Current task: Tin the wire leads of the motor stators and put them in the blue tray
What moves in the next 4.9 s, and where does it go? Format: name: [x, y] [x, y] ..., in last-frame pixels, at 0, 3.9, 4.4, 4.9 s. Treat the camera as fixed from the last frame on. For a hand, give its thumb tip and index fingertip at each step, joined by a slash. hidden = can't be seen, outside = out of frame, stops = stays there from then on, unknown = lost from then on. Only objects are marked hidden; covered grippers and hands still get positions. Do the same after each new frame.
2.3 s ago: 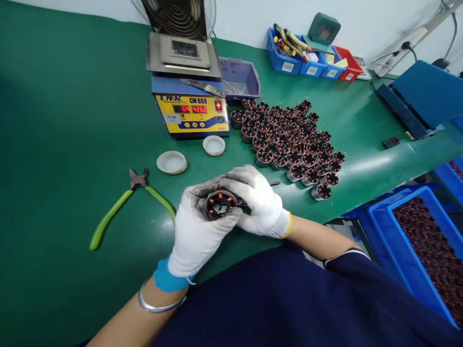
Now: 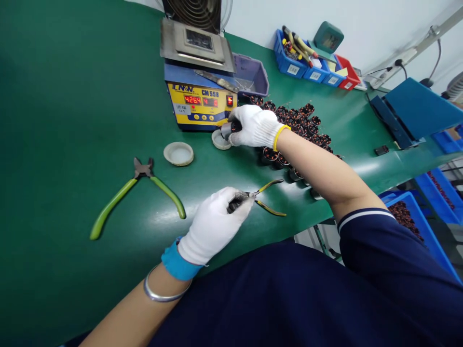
copper-wound motor stator: [316, 194] hidden [322, 202] [298, 211]
left hand: [251, 199]/[245, 203] outside unknown

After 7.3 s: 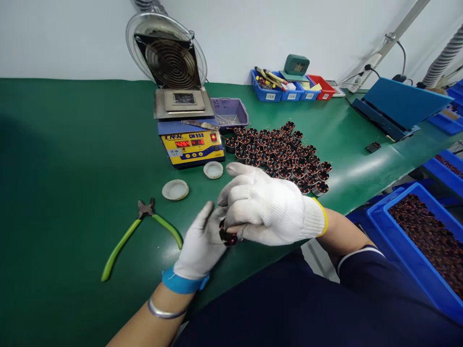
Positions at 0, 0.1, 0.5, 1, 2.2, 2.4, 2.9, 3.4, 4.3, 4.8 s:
copper-wound motor stator: [229, 232] [230, 231] [214, 224] [225, 227] [234, 242] [235, 238] [209, 234] [227, 216] [229, 205] [224, 159]
small yellow-handled wire cutters: hidden hidden [247, 217] [257, 209] [265, 227] [266, 222] [260, 213] stops
right hand: [227, 228]/[229, 227] [229, 224]/[233, 225] [258, 232]/[255, 204] [267, 219]/[270, 206] [276, 241]/[261, 237] [271, 236]/[256, 220] [222, 251]/[214, 213] [230, 222]/[227, 201] [228, 213]/[221, 190] [232, 168]/[221, 151]

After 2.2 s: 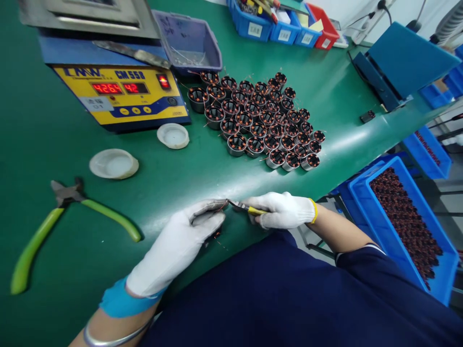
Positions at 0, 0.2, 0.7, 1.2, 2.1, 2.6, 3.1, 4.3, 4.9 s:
copper-wound motor stator: [210, 227] [209, 224] [171, 223] [195, 200] [194, 186] [188, 119] [181, 128] hidden outside
small yellow-handled wire cutters: [247, 208] [248, 202] [242, 191] stops
left hand: [229, 212]/[228, 205] [219, 210]/[219, 201] [137, 184]/[185, 190] [168, 192]/[174, 208] [168, 190]/[167, 203] [189, 191]/[183, 184] [204, 199]/[198, 187] [213, 205]/[210, 191] [215, 206]/[213, 193]
right hand: [260, 223]/[243, 218] [255, 218]/[237, 199] [192, 241]/[177, 196] [200, 207]/[192, 180] [196, 196]/[181, 165] [202, 133]/[181, 105] [195, 134]/[177, 117] outside outside

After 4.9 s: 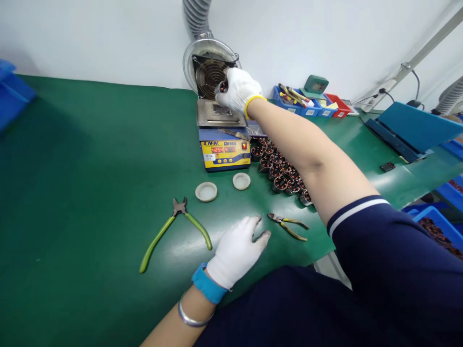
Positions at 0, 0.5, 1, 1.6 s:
copper-wound motor stator: [224, 89] [244, 117] [264, 223] [244, 221]
left hand: [263, 230]/[260, 220] [262, 225]/[257, 213] [266, 218]/[262, 211] [253, 223]/[229, 211]
right hand: [220, 93]/[227, 84] [241, 122]/[246, 130] [264, 238]/[270, 211] [322, 212]/[336, 194]

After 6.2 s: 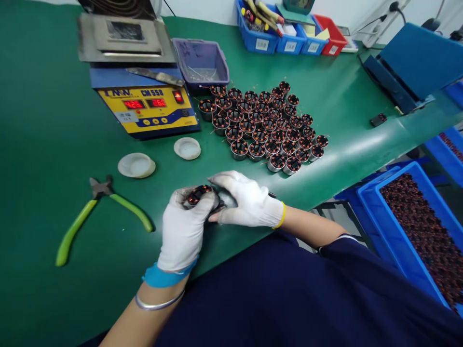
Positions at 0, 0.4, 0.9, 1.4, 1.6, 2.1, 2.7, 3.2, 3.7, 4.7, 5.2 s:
copper-wound motor stator: [202, 199] [223, 191] [224, 196] [222, 200] [222, 202] [223, 200] [223, 202] [197, 136] [196, 130] hidden hidden
left hand: [214, 192]/[201, 190] [192, 202]/[191, 210] [202, 205]/[196, 215] unknown
right hand: [210, 220]/[207, 182] [227, 197]/[216, 177] [225, 201]/[219, 183] [224, 205]/[216, 186] [223, 210]/[216, 188] [224, 213]/[217, 186] [225, 217]/[216, 190] [204, 147]/[187, 127] [203, 146]/[184, 120] outside outside

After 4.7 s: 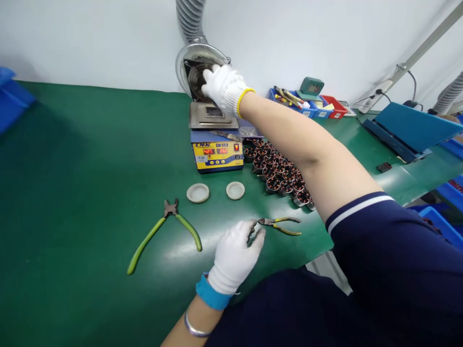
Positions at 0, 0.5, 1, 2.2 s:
small yellow-handled wire cutters: [273, 224] [273, 224] [273, 224] [295, 220]
left hand: [259, 229]/[257, 225] [261, 230]/[259, 227] [257, 227]/[250, 215] [255, 229]/[237, 218]

